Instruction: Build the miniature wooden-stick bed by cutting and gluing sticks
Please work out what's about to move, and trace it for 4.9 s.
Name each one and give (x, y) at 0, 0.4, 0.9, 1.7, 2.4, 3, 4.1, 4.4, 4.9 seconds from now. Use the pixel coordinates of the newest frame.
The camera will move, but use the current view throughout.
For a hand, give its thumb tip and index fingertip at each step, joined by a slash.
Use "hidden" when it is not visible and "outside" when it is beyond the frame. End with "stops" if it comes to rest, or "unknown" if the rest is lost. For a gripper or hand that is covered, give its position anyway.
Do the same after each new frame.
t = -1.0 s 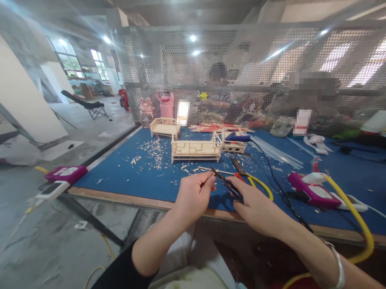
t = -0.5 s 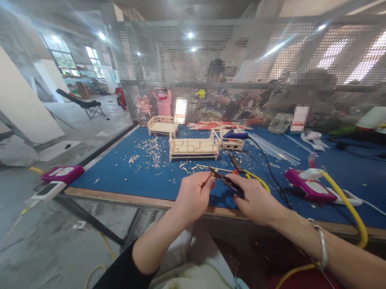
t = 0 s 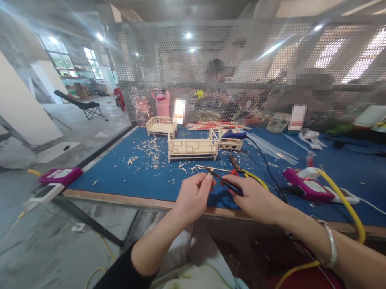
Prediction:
dark-handled cutting pliers: (227, 183) (224, 182) (226, 181) (246, 161) stops
short wooden stick piece: (211, 173) (211, 176) (211, 175) (213, 182) (210, 143) (210, 142) (213, 140) stops
left hand: (211, 175)/(214, 189) (212, 178)/(212, 190) (212, 177)/(210, 191) (214, 183)/(216, 190) (209, 147)/(203, 151) (203, 139)/(211, 135) (208, 142)/(214, 135) stops
right hand: (234, 196)/(213, 185) (236, 199)/(215, 177) (235, 193)/(220, 188) (248, 170)/(250, 165) (212, 146)/(209, 149) (210, 146)/(208, 148) (216, 150)/(216, 145) stops

